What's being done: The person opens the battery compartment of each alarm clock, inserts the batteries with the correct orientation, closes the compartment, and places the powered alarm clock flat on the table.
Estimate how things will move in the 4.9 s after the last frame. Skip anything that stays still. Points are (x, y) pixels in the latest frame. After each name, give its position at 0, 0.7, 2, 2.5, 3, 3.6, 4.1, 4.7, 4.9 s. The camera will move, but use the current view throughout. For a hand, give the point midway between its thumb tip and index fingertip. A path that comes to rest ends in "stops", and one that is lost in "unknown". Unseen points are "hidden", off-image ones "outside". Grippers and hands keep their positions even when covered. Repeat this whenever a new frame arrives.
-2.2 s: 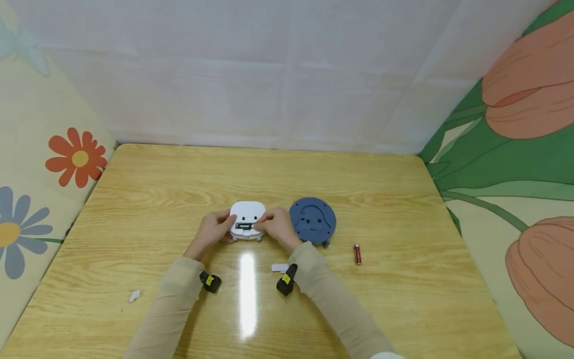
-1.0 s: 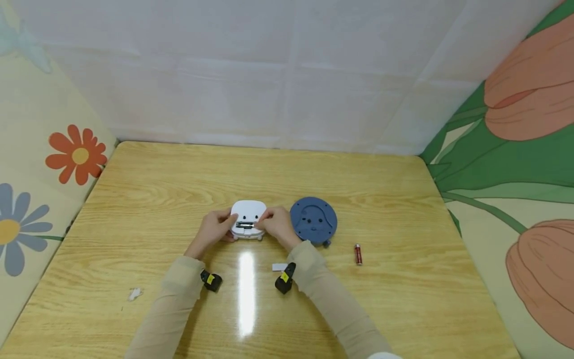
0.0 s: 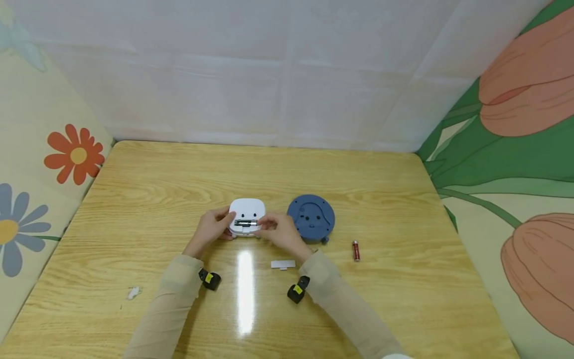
white battery cover: (283, 264) (283, 264) (278, 264) (276, 263) (274, 259) (264, 242) (260, 234) (254, 229) (251, 228)
right hand: (256, 231) (269, 245) (281, 272) (283, 269) (279, 263) (274, 245) (271, 237) (261, 232) (259, 232)

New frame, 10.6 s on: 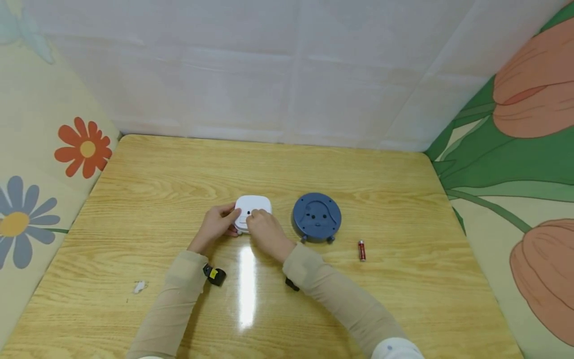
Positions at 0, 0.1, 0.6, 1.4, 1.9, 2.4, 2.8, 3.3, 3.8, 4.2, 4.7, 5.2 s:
left hand: (241, 208) (241, 208) (241, 208) (240, 208) (235, 207) (234, 219) (240, 226) (248, 225) (257, 225) (267, 225) (279, 226) (294, 232)
right hand: (253, 224) (253, 224) (253, 225) (254, 226) (258, 227) (268, 233) (278, 238) (291, 236) (302, 231) (313, 231) (325, 232) (332, 231)

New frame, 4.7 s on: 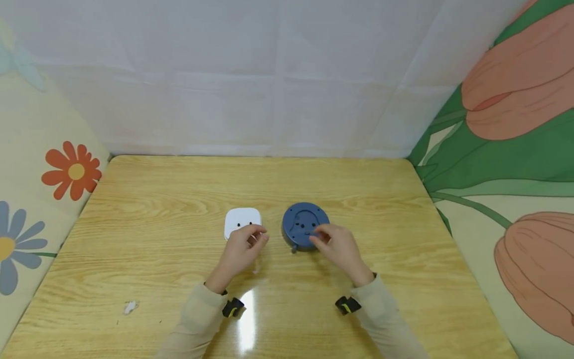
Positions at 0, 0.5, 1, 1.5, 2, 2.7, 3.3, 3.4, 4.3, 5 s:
left hand: (268, 236) (283, 242) (285, 228) (286, 221) stops

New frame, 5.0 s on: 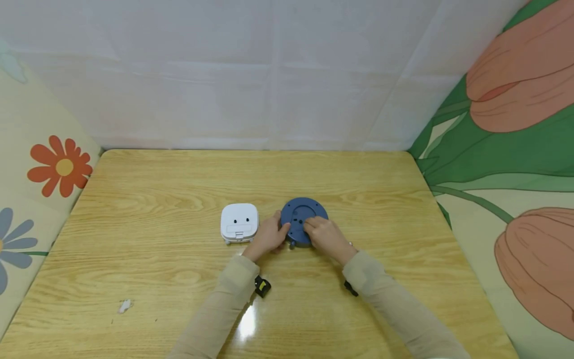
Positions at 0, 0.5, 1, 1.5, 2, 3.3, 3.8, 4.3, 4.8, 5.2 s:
blue battery cover: (300, 227) (299, 226) (300, 227) (300, 226) (300, 226) (334, 222) (341, 221) (343, 224) stops
right hand: (308, 229) (307, 230) (308, 229) (308, 229) (309, 230) (346, 223) (352, 222) (356, 225) stops

